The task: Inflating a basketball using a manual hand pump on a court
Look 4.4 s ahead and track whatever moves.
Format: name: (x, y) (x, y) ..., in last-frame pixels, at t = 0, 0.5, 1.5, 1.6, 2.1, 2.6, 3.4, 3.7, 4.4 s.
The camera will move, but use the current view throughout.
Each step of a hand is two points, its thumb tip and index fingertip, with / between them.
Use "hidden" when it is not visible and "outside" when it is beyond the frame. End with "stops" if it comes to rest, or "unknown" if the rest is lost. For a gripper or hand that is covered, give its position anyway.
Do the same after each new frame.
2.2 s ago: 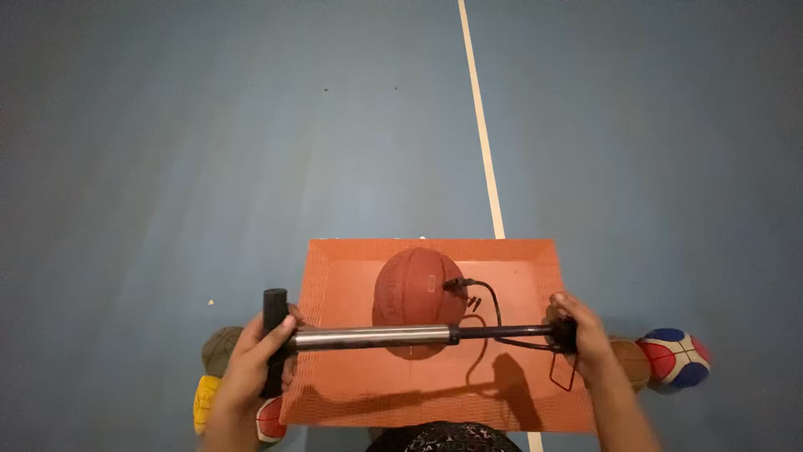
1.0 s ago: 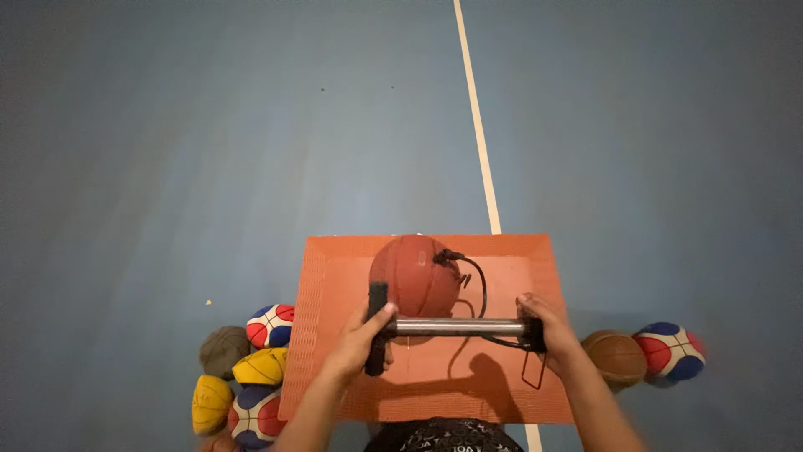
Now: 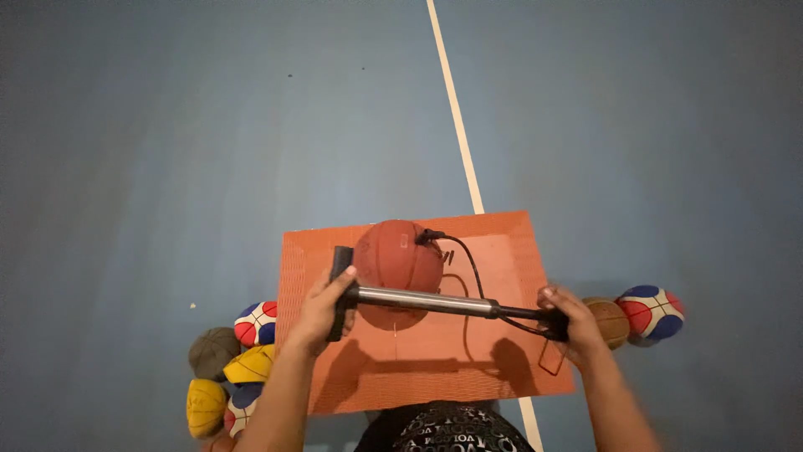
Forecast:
silver and black hand pump: (449, 304) (465, 309) (519, 267) (518, 268) (492, 298) (521, 296) (480, 296) (508, 294) (488, 298)
reddish-orange basketball: (398, 264) (398, 264) (410, 291) (412, 291) (410, 281) (404, 287) (399, 290) (393, 291) (400, 291)
left hand: (348, 268)/(346, 286) (407, 276)/(403, 282) (433, 312)/(400, 259) (431, 318)/(402, 260) (431, 268)/(426, 279) (412, 275)/(417, 290) (415, 273)/(408, 285) (402, 278)/(404, 289) (406, 289)/(413, 298)
right hand: (546, 284)/(545, 295) (519, 301)/(516, 304) (581, 286)/(581, 301) (577, 282)/(577, 294) (549, 290)/(554, 295) (659, 270)/(657, 269) (545, 276)/(553, 286) (645, 277)/(654, 270) (580, 277)/(577, 273)

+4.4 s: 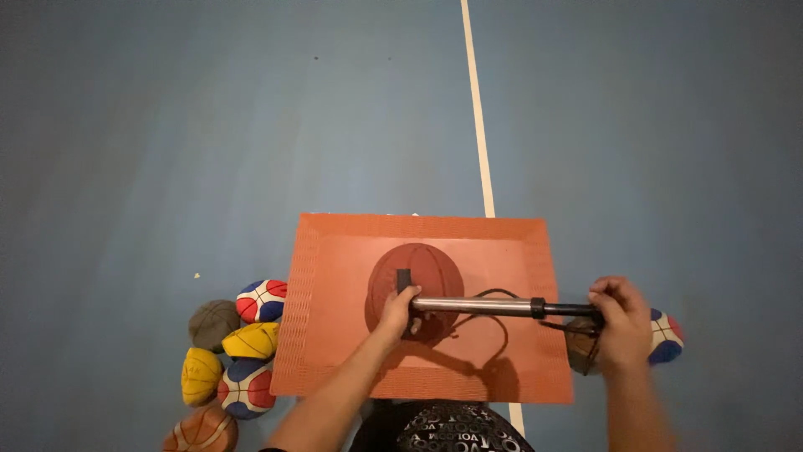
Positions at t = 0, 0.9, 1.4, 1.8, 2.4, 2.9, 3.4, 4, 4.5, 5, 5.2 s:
silver and black hand pump: (497, 306) (515, 306) (484, 304) (473, 301) (519, 303) (491, 301) (467, 304) (515, 308) (482, 306) (493, 309) (519, 309)
left hand: (413, 287)/(419, 297) (403, 283)/(406, 294) (399, 285)/(404, 300) (408, 279)/(412, 293) (401, 283)/(408, 298) (398, 281)/(404, 297) (402, 283)/(406, 297) stops
right hand: (595, 297)/(594, 293) (686, 295)/(693, 289) (568, 292)/(568, 289) (533, 291)/(538, 282) (708, 296)/(707, 286) (579, 282)/(584, 287) (522, 293)/(529, 295) (651, 289)/(652, 292) (545, 286)/(546, 299) (568, 290)/(577, 285) (668, 292)/(683, 288)

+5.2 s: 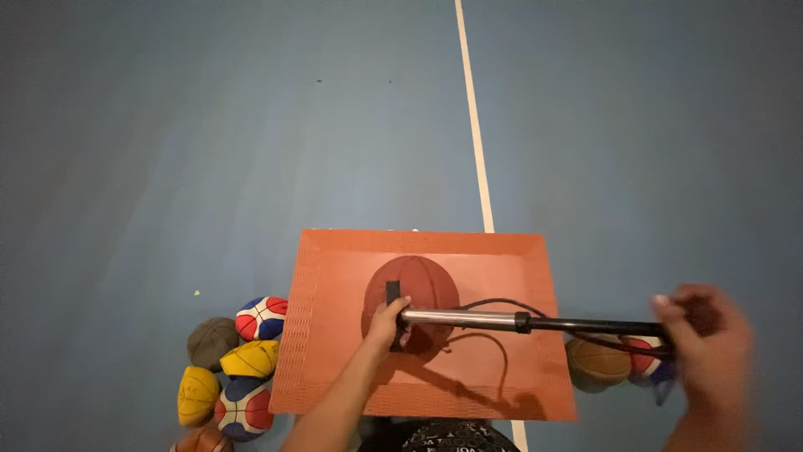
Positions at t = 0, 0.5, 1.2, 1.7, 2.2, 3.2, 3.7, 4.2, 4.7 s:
silver and black hand pump: (516, 321) (489, 318) (494, 325) (503, 324) (477, 321) (514, 325) (474, 324) (508, 328) (512, 329)
right hand: (659, 304)/(674, 300) (584, 291)/(581, 297) (575, 305)/(580, 306) (616, 309)/(619, 317) (539, 302)/(546, 321) (635, 305)/(633, 310) (527, 308)/(535, 312) (606, 316)/(628, 293) (627, 320)/(628, 315)

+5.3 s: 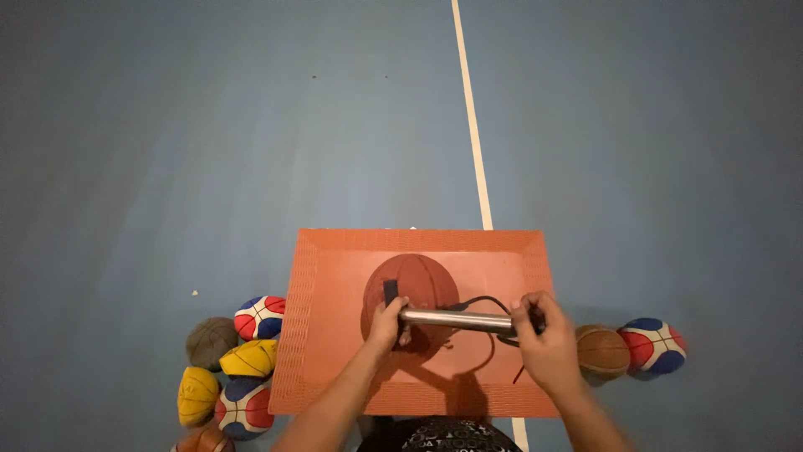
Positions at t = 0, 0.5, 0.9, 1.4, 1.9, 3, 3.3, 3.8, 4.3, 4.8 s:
silver and black hand pump: (464, 321) (509, 327) (495, 324) (462, 326) (493, 330) (466, 328) (462, 333) (504, 339) (491, 331) (466, 320)
left hand: (402, 297)/(410, 312) (397, 295)/(407, 309) (393, 294)/(401, 308) (399, 301)/(409, 316) (398, 300)/(409, 317) (401, 302)/(411, 318) (405, 302)/(413, 317) (385, 300)/(387, 315) (389, 302)/(393, 316) (397, 296)/(401, 311)
right hand: (515, 306)/(518, 315) (678, 309)/(667, 311) (628, 304)/(608, 317) (533, 303)/(523, 320) (609, 308)/(606, 311) (528, 308)/(527, 328) (523, 324)/(522, 322) (718, 325)/(700, 347) (618, 309)/(611, 338) (533, 293)/(526, 308)

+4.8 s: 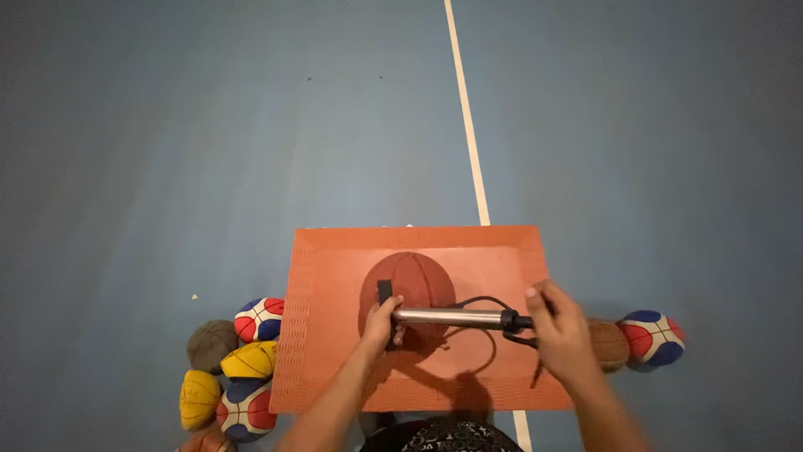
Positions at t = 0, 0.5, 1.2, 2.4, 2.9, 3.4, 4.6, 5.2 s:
silver and black hand pump: (464, 319) (485, 317) (498, 328) (519, 330) (499, 325) (457, 320) (482, 315) (474, 320)
right hand: (530, 291)/(523, 306) (598, 293)/(591, 296) (632, 305)/(614, 319) (727, 301)/(715, 317) (619, 299)/(612, 319) (522, 300)/(520, 306) (573, 287)/(565, 296) (552, 301)/(547, 300)

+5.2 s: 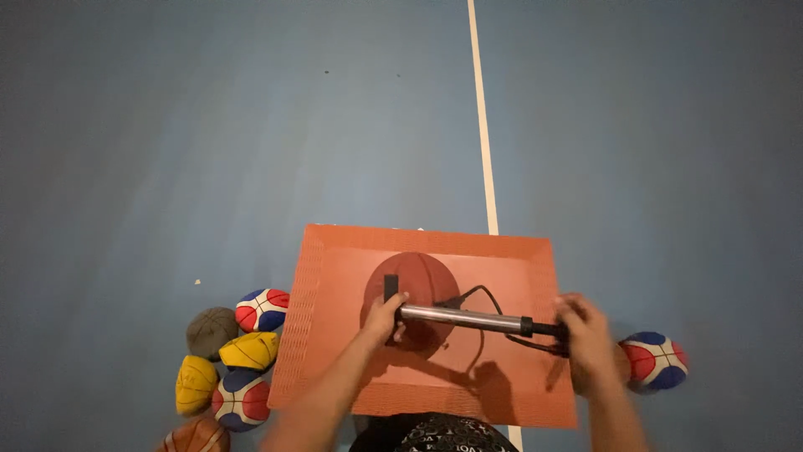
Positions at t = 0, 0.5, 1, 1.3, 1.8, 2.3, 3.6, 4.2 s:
silver and black hand pump: (478, 320) (514, 323) (482, 320) (461, 322) (535, 302) (553, 303) (540, 315) (527, 313)
reddish-orange basketball: (412, 300) (409, 298) (410, 298) (411, 297) (409, 273) (427, 280) (418, 280) (429, 289)
left hand: (402, 293)/(403, 305) (396, 290)/(398, 302) (397, 291)/(398, 305) (399, 290)/(399, 301) (429, 299)/(390, 258) (428, 318)/(428, 258) (413, 259)/(414, 270) (430, 273)/(432, 280)
right hand: (558, 306)/(553, 304) (674, 309)/(663, 316) (567, 303)/(559, 306) (506, 318)/(499, 320) (595, 322)/(586, 315) (625, 338)/(606, 326) (743, 344)/(733, 328) (618, 325)/(620, 312)

